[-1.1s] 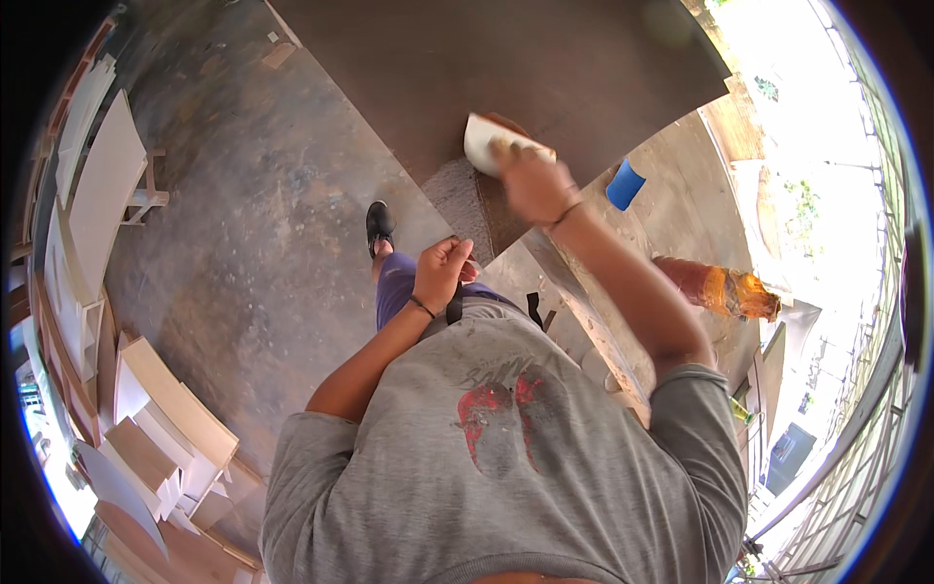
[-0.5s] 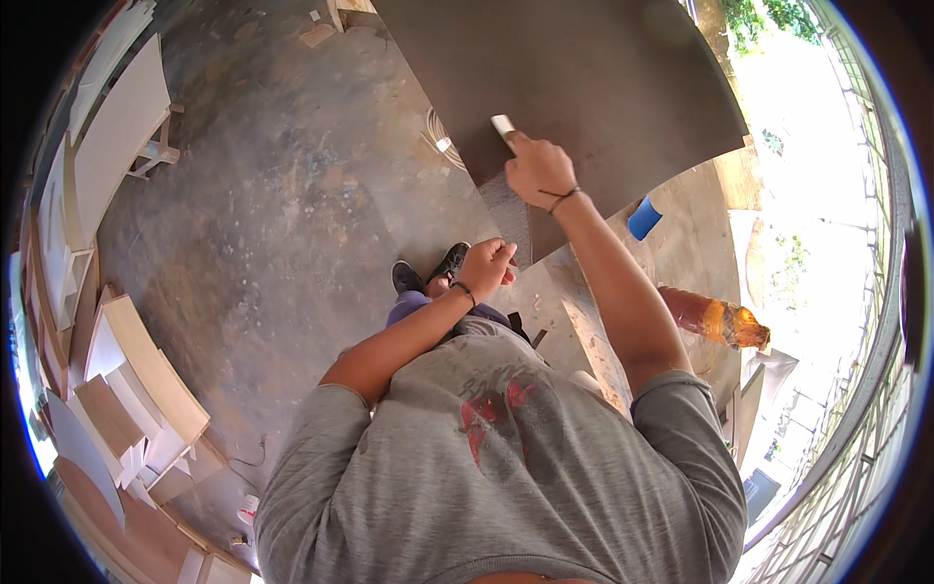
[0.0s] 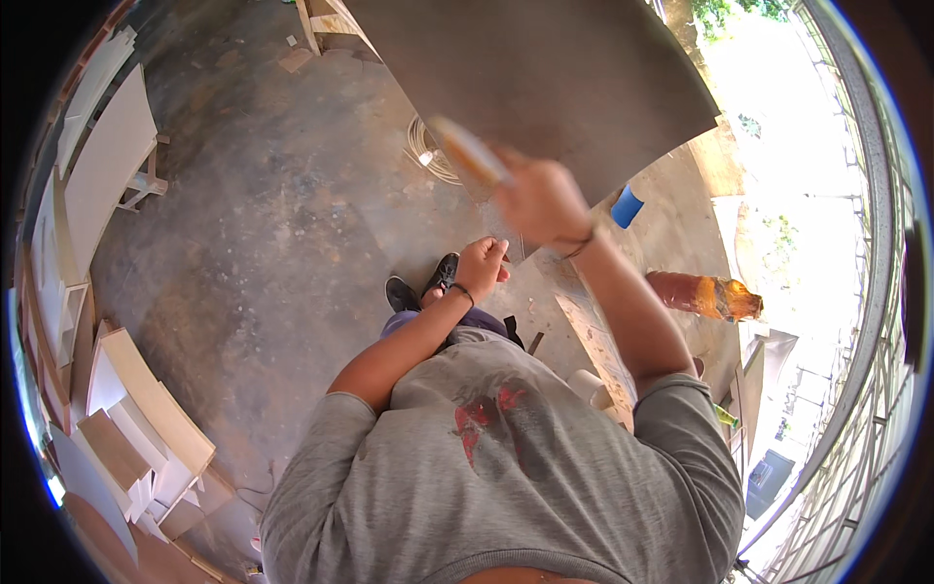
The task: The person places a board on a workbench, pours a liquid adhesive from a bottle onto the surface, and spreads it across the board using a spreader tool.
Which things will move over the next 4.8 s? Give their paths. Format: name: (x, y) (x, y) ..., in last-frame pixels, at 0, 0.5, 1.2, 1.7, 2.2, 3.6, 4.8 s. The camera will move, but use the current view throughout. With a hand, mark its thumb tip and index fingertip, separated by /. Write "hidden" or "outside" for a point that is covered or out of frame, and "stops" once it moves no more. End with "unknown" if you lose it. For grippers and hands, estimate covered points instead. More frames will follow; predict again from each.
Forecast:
white plastic glue spreader: (470, 152) (552, 131) (503, 218) (508, 255) (555, 273) (757, 332) (737, 409)
left hand: (504, 243)/(503, 259) (506, 240)/(507, 253) (475, 259)/(483, 259) (458, 194)/(462, 195) (459, 196)/(457, 200) (653, 304)/(653, 269) (444, 117)/(411, 119)
right hand: (503, 190)/(482, 155) (575, 168)/(565, 138) (531, 235)/(508, 225) (535, 266)/(513, 261) (585, 275)/(551, 265) (752, 350)/(762, 334) (724, 419)/(733, 418)

